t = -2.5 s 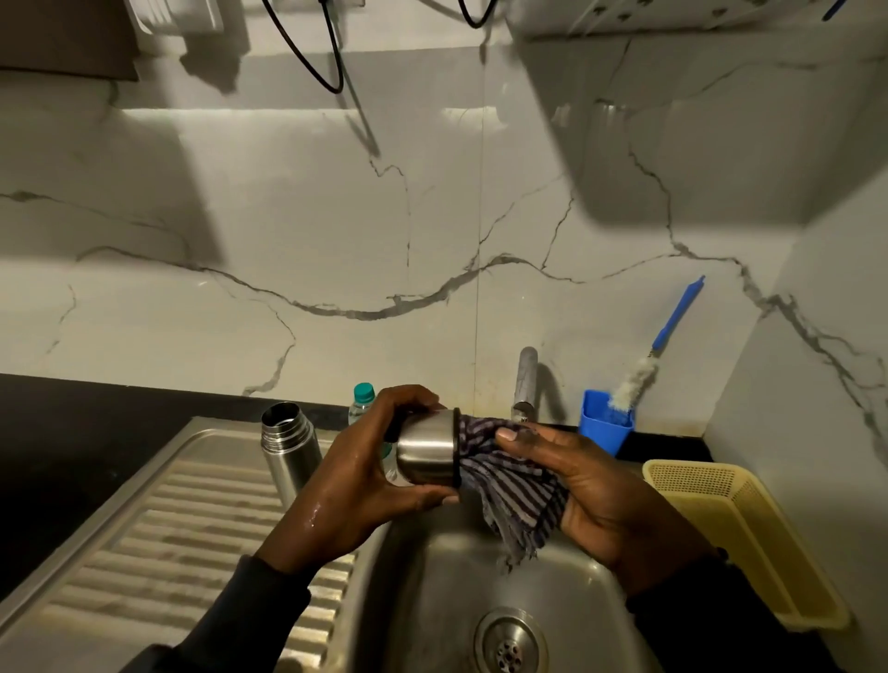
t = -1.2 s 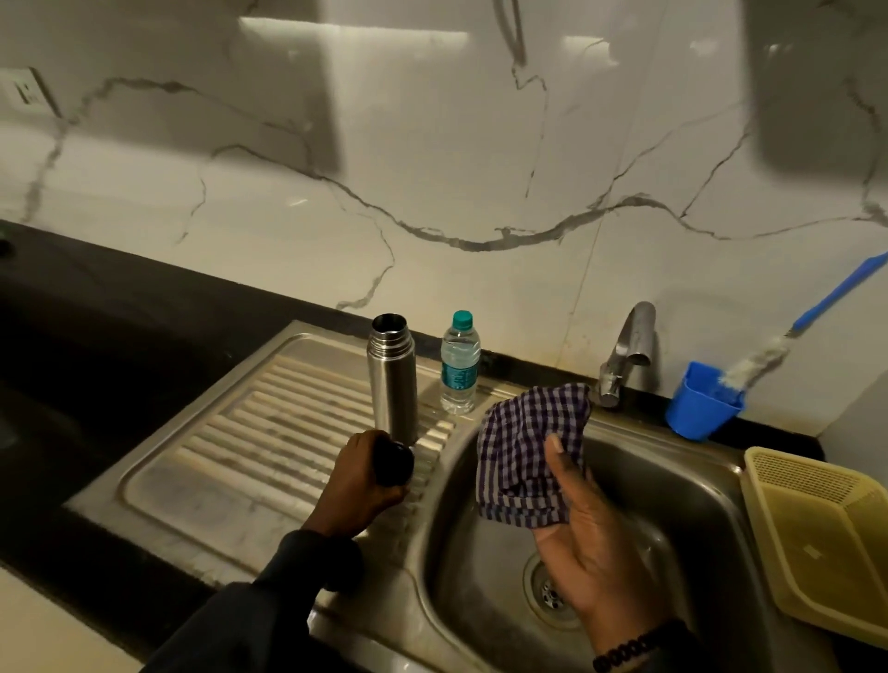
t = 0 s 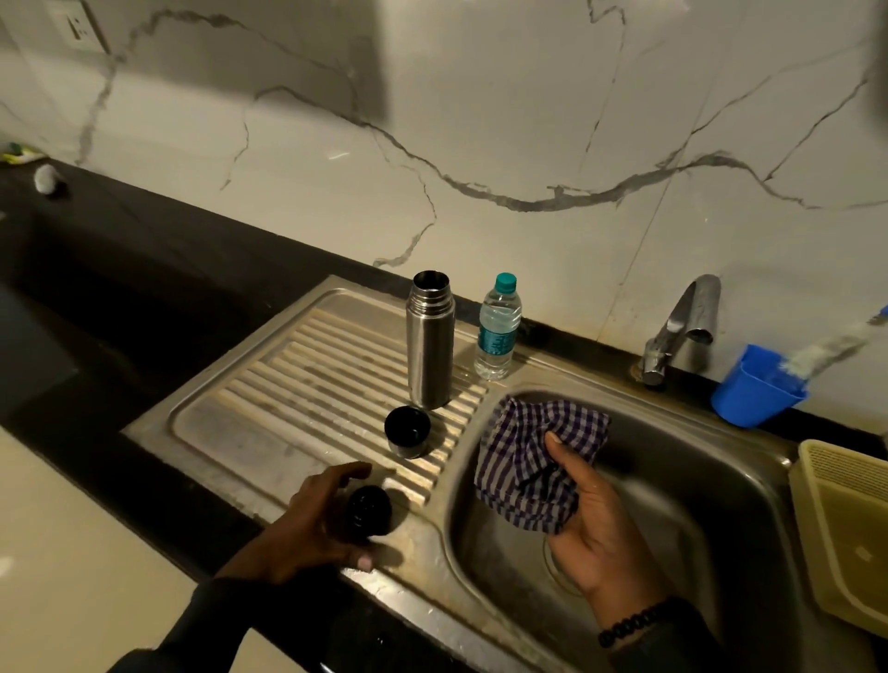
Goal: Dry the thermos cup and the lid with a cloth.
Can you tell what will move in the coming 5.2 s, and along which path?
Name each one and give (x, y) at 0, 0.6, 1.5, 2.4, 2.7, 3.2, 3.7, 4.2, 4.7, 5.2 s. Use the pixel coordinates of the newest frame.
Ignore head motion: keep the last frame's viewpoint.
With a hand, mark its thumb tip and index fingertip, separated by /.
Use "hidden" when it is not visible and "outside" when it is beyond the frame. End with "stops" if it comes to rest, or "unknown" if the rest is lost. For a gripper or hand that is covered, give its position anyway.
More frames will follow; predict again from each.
black thermos lid: (368, 511) (437, 428) (578, 421) (593, 325) (611, 352) (622, 354) (616, 360) (615, 284) (639, 335) (668, 345)
purple checkered cloth: (533, 461) (564, 442) (630, 384) (659, 390) (683, 384) (707, 360) (709, 371) (677, 405) (724, 330) (738, 351)
left hand: (371, 568)/(374, 472) (466, 457)/(451, 403) (584, 410)/(585, 371) (622, 370)/(585, 342) (596, 367)/(604, 328) (652, 364)/(618, 321) (610, 330)/(618, 326) (619, 283)/(621, 267) (671, 366)/(647, 290) (668, 383)/(670, 303)
right hand: (542, 443)/(525, 428) (566, 431)/(570, 397) (612, 407)/(614, 338) (632, 410)/(668, 346) (662, 392)/(687, 336) (699, 360)/(705, 305) (713, 383)/(685, 361) (700, 403)/(660, 366) (697, 351)/(726, 278) (727, 317)/(702, 293)

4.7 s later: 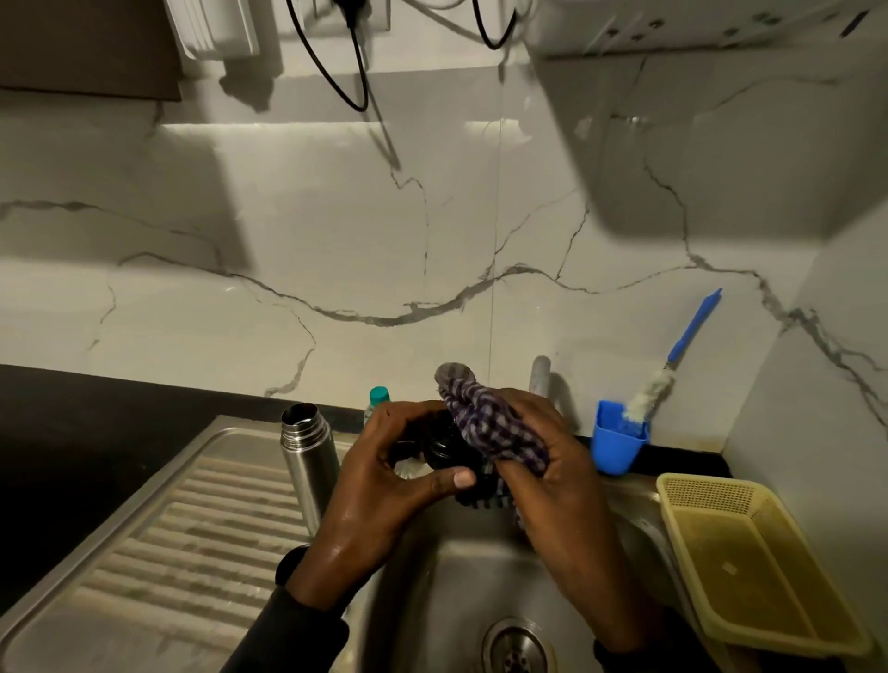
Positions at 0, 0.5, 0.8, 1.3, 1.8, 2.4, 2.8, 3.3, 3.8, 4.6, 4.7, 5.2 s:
black thermos lid: (444, 444) (465, 449) (444, 431) (480, 431) (482, 468) (494, 451) (493, 446) (492, 438) (432, 445) (298, 566) (283, 598) (268, 641)
purple checkered cloth: (494, 430) (521, 439) (510, 430) (531, 459) (537, 481) (571, 443) (521, 455) (547, 425) (503, 488) (436, 547) (430, 549) (393, 567)
left hand: (470, 467)/(445, 403) (468, 483)/(462, 411) (472, 455)/(466, 403) (485, 460)/(488, 387) (492, 480)/(493, 421) (516, 488)/(500, 424) (523, 477)/(502, 419) (515, 475)/(498, 406) (464, 473)/(434, 424) (335, 589)/(305, 552) (324, 617)/(299, 579) (289, 660)/(277, 622)
right hand: (487, 449)/(477, 393) (504, 415)/(485, 398) (513, 455)/(492, 389) (494, 468)/(498, 399) (492, 485)/(503, 425) (556, 434)/(565, 382) (505, 436)/(487, 407) (522, 409)/(516, 385) (494, 461)/(478, 439) (437, 515)/(423, 501) (429, 517)/(416, 503) (404, 544)/(398, 518)

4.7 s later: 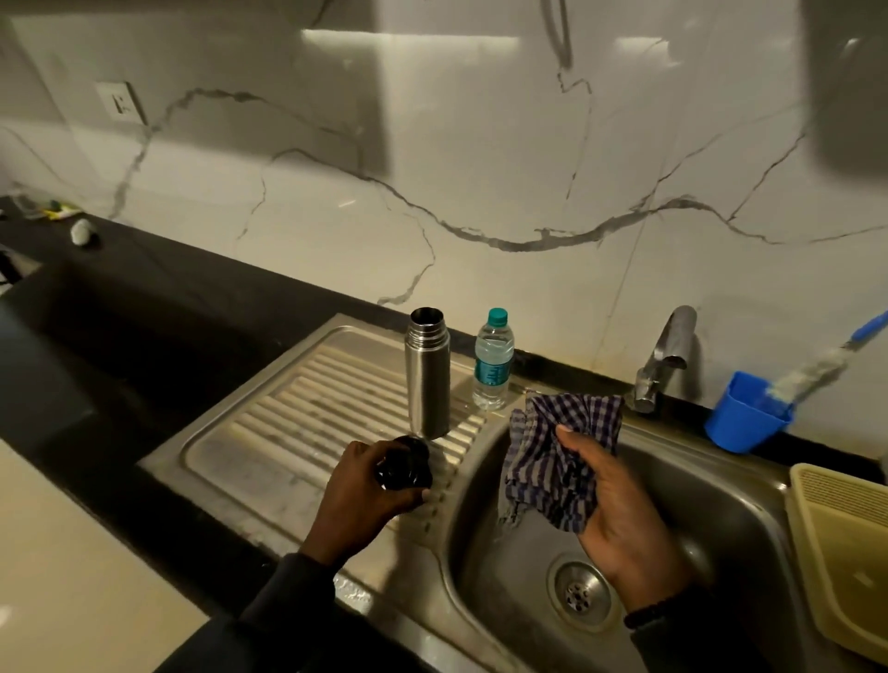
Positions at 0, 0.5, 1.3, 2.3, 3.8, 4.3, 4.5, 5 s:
black thermos lid: (400, 469) (378, 502) (374, 508) stops
purple checkered cloth: (558, 458) (520, 466) (530, 456) (693, 445) (878, 576) (885, 591) stops
left hand: (435, 494)/(412, 459) (396, 520)/(382, 490) (488, 424)/(464, 416) (678, 376)/(693, 377) outside/(869, 575) (770, 540)/(763, 536) (670, 529)/(661, 536) (541, 470)/(543, 454)
right hand: (554, 431)/(539, 417) (524, 450)/(517, 428) (538, 429)/(516, 413) (751, 436)/(733, 400) outside (827, 599)/(811, 578) (731, 613)/(723, 579) (589, 505)/(577, 485)

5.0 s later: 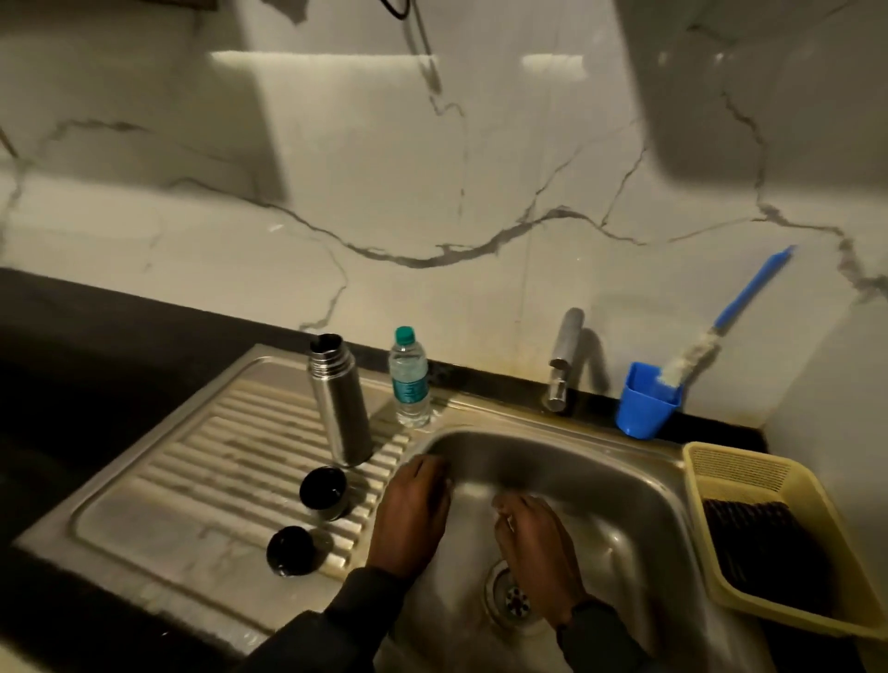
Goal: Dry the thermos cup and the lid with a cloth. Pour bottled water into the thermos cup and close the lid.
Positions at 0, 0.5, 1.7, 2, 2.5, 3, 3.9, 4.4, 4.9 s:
clear plastic water bottle with teal label: (409, 382) (414, 365) (508, 425) (512, 440) (521, 439) (530, 442) (495, 511) (484, 532) (483, 524)
teal bottle cap: (405, 336) (404, 335) (507, 352) (515, 347) (502, 350) (526, 349) (387, 623) (383, 666) (382, 662)
left hand: (450, 485)/(452, 468) (428, 371)/(391, 331) (524, 381)/(508, 342) (501, 333)/(535, 317) (539, 345)/(504, 342) (518, 341)/(534, 328) (411, 657)/(400, 609) outside/(395, 646) outside/(394, 637)
right hand: (499, 512)/(489, 494) (459, 428)/(453, 414) (474, 444)/(505, 383) (478, 454)/(504, 394) (480, 449)/(516, 394) (490, 449)/(528, 396) (451, 540)/(478, 484) (441, 565)/(466, 509) (443, 556)/(468, 497)

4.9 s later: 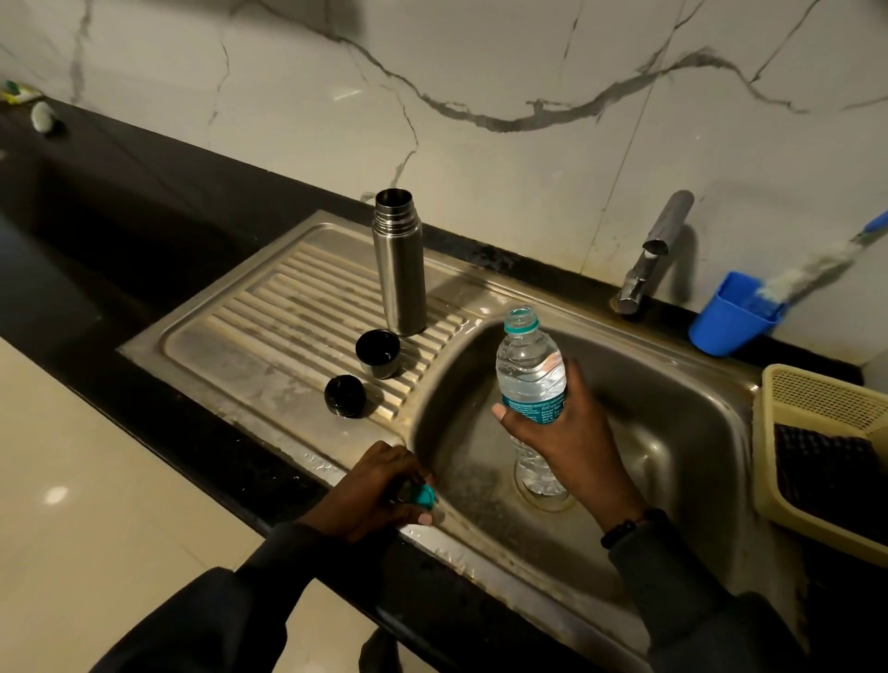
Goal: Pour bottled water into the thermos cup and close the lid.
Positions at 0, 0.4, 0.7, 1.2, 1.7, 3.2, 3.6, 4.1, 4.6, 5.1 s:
clear plastic water bottle with teal label: (533, 402) (529, 394) (527, 390) (535, 361) (561, 332) (707, 310) (716, 287) (720, 269) (735, 259) (748, 253)
stainless steel thermos flask: (400, 264) (400, 264) (400, 264) (400, 264) (403, 263) (531, 330) (534, 326) (535, 324) (536, 326) (545, 326)
left hand: (435, 516)/(434, 481) (433, 504)/(432, 467) (420, 456)/(426, 451) (412, 276)/(349, 234) (429, 258)/(399, 228) (568, 353)/(552, 264) (571, 348)/(552, 264) (571, 342)/(552, 262) (571, 343)/(551, 268) (577, 344)/(560, 272)
right hand: (495, 416)/(528, 368) (491, 409)/(522, 358) (489, 405)/(519, 353) (496, 373)/(531, 323) (518, 348)/(564, 296) (662, 351)/(691, 253) (677, 334)/(702, 235) (688, 320)/(712, 218) (702, 315)/(725, 203) (714, 310)/(737, 199)

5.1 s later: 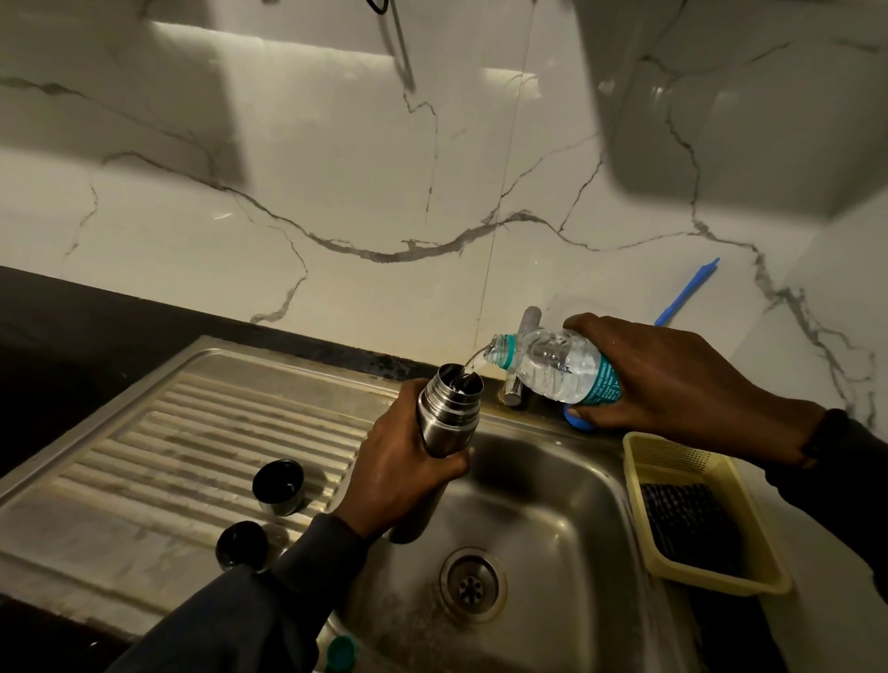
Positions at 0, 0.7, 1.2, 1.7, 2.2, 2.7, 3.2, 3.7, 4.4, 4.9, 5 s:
clear plastic water bottle with teal label: (576, 370) (581, 366) (584, 363) (583, 362) (585, 360) (590, 359) (591, 354) (596, 347) (604, 338) stops
right hand: (564, 417)/(561, 331) (574, 415)/(568, 336) (575, 411)/(570, 326) (576, 410)/(569, 326) (579, 406)/(570, 323) (587, 404)/(575, 324) (593, 403)/(577, 318) (601, 398)/(582, 314) (608, 391)/(589, 306) stops

